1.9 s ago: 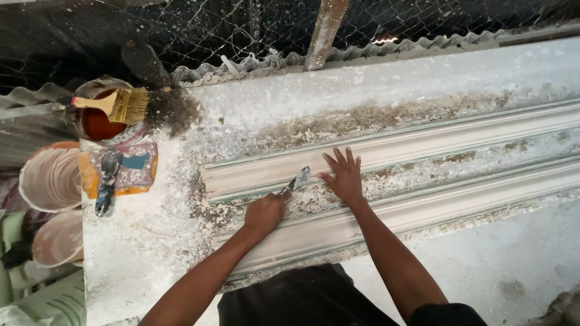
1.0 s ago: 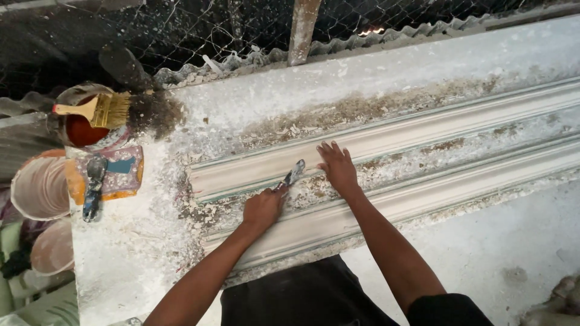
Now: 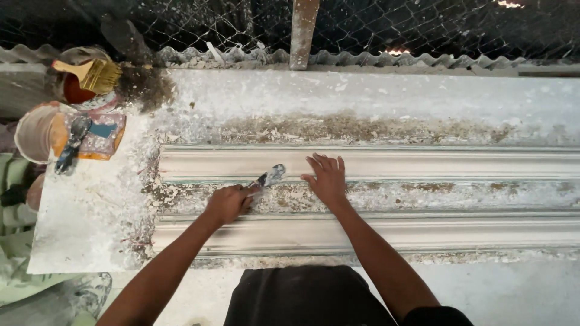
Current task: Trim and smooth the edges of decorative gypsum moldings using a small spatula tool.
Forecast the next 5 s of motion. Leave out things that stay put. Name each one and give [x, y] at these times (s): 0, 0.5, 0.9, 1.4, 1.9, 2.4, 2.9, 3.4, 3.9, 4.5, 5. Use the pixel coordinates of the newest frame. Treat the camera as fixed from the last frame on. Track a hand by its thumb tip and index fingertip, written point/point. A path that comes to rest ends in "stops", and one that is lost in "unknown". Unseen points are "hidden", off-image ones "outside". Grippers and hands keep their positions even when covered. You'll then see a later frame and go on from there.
small plaster-stained spatula: [264, 180] [268, 181] [285, 181] [275, 180] [285, 180] [291, 179] [282, 179] [298, 179] [306, 178] [309, 177] [304, 179]
left hand: [247, 200]/[251, 195] [256, 202]/[261, 196] [268, 201]/[274, 195] [265, 202]/[272, 195] [270, 202]/[278, 194] [275, 200]/[282, 193] [273, 200]/[279, 193] [282, 201]/[291, 194] [285, 198]/[292, 191] [292, 198]/[297, 192] [295, 199]/[301, 192]
right hand: [302, 177]/[307, 158] [303, 178]/[308, 159] [307, 178]/[310, 160] [312, 176]/[317, 157] [312, 177]/[326, 152] [315, 177]/[324, 153] [319, 175]/[328, 154] [320, 175]/[329, 155] [326, 175]/[332, 155] [334, 174]/[340, 155] [339, 174]/[345, 156]

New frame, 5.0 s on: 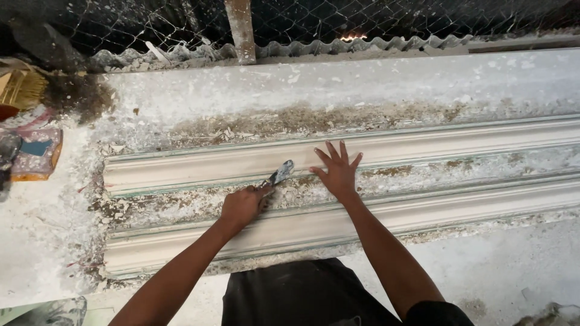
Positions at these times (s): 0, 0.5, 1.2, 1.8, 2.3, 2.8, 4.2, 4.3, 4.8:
small plaster-stained spatula: [275, 177] [285, 176] [282, 175] [286, 171] [275, 167] [291, 169] [295, 173] [306, 169] [300, 168]
left hand: [268, 198]/[273, 191] [274, 198]/[279, 189] [274, 196]/[280, 188] [274, 193]/[279, 186] [265, 185]/[262, 174] [279, 186]/[275, 178] [285, 192]/[283, 175] [293, 188]/[288, 174] [292, 183]/[288, 171]
right hand: [310, 169]/[314, 151] [313, 169]/[317, 151] [315, 167]/[319, 150] [318, 166]/[319, 149] [335, 163]/[334, 148] [324, 166]/[336, 145] [328, 162]/[334, 144] stops

